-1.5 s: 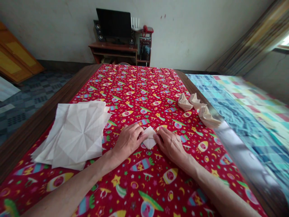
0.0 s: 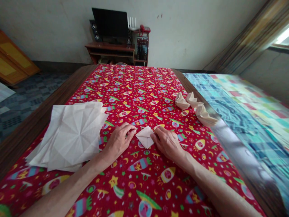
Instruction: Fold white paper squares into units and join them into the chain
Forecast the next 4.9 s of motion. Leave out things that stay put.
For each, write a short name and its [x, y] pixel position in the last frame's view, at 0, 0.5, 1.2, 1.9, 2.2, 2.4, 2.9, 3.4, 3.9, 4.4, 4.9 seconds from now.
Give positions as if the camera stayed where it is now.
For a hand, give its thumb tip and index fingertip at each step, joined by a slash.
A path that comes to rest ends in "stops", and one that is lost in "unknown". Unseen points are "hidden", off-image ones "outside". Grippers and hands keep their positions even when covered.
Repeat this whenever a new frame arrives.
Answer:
left hand: [135, 130]/[136, 131] [138, 134]/[134, 136] [139, 133]/[137, 135] [144, 138]/[149, 134] [141, 141]/[148, 136] [139, 142]/[148, 136] [140, 141]/[145, 135] [136, 141]/[143, 136] [133, 142]/[139, 141] [133, 141]/[136, 143] [133, 140]/[136, 143]
right hand: [153, 134]/[156, 137] [153, 134]/[155, 136] [153, 134]/[156, 137] [153, 133]/[156, 136] [153, 134]/[154, 134] [151, 136]/[145, 130] [150, 141]/[147, 128] [153, 146]/[149, 132] [154, 149]/[154, 138] [155, 145]/[153, 139] [157, 144]/[153, 139]

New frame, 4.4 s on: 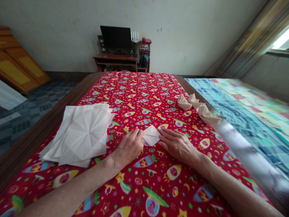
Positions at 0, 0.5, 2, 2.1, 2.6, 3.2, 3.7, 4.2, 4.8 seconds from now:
folded white paper unit: [151, 136] [151, 135] [156, 136] [154, 133] [151, 134] [150, 132] [149, 130] stops
left hand: [139, 138]/[141, 142] [139, 138]/[141, 141] [158, 146]/[156, 140] [156, 147]/[158, 133] [145, 139]/[149, 135] [146, 138]/[148, 139] [145, 137]/[147, 138] [144, 136]/[146, 137] [142, 129]/[139, 132]
right hand: [160, 143]/[158, 138] [162, 141]/[157, 138] [158, 135]/[154, 130] [159, 133]/[155, 132] [155, 130]/[152, 130] [156, 142]/[152, 138] [156, 138]/[152, 137] [156, 136]/[153, 137] [154, 129]/[156, 132]

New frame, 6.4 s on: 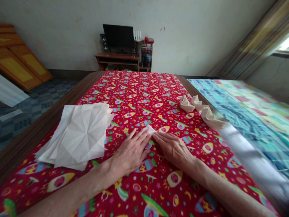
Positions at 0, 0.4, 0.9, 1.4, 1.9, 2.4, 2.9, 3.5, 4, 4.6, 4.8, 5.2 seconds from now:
folded white paper unit: [150, 130] [149, 131] [147, 131] [146, 129] [145, 128] [146, 131] [146, 136] [148, 138] stops
left hand: [151, 150]/[154, 135] [143, 144]/[144, 135] [139, 133]/[139, 133] [142, 132]/[140, 132] [145, 131]/[143, 130] [144, 132]/[148, 126] [144, 132]/[147, 128] [144, 142]/[145, 144] [144, 136]/[141, 139] [144, 137]/[138, 138] [143, 137]/[138, 137] [145, 137]/[139, 135]
right hand: [160, 144]/[152, 136] [160, 144]/[152, 138] [152, 137]/[152, 135] [151, 134]/[150, 131] [150, 132]/[151, 132] [150, 132]/[150, 133] [150, 135]/[149, 136] [156, 141]/[153, 141] [153, 138]/[155, 141] stops

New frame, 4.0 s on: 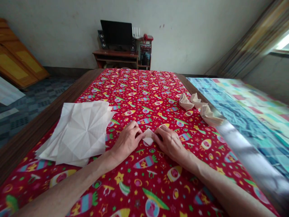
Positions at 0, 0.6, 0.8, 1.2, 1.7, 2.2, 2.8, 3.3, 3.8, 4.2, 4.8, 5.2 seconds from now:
folded white paper unit: [148, 137] [148, 136] [148, 136] [149, 135] [148, 129] [149, 135] [148, 135] stops
left hand: [145, 133]/[141, 136] [144, 134]/[139, 135] [143, 135]/[138, 134] [145, 134]/[140, 132] [142, 127]/[142, 129] [146, 135]/[145, 137] [144, 134]/[141, 138] [144, 133]/[140, 136] [143, 134]/[139, 131] [143, 134]/[139, 132] [145, 129]/[144, 132] [147, 132]/[144, 124]

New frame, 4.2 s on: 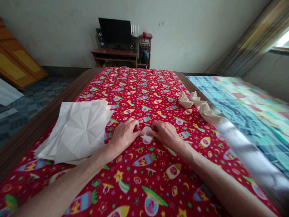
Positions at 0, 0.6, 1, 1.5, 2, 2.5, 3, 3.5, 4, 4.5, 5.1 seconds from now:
folded white paper unit: [147, 134] [147, 135] [147, 135] [150, 137] [150, 122] [149, 130] [148, 129] [147, 130] [146, 130] [151, 122] [150, 129]
left hand: [142, 133]/[138, 130] [145, 128]/[144, 130] [146, 130]/[143, 123] [149, 133]/[150, 132] [138, 119]/[136, 120] [138, 127]/[142, 126] [152, 146]/[156, 132] [142, 143]/[147, 132] [136, 133]/[140, 131] [141, 129]/[140, 119] [149, 126]/[151, 131]
right hand: [149, 132]/[154, 132] [152, 134]/[153, 137] [153, 136]/[154, 138] [151, 132]/[150, 134] [163, 119]/[163, 124] [160, 126]/[161, 130] [160, 128]/[156, 125] [152, 148]/[148, 132] [156, 134]/[153, 130] [156, 131]/[157, 133] [157, 134]/[155, 133]

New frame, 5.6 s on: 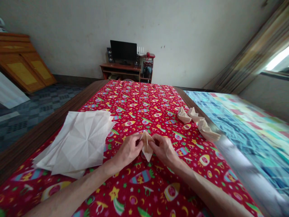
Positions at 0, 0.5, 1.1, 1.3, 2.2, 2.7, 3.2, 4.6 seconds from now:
folded white paper unit: [147, 145] [151, 144] [151, 141] [150, 142] [192, 133] [208, 129] [207, 133] [203, 131]
right hand: [150, 141]/[153, 148] [151, 140]/[152, 145] [155, 139]/[152, 140] [153, 141]/[149, 140] unknown

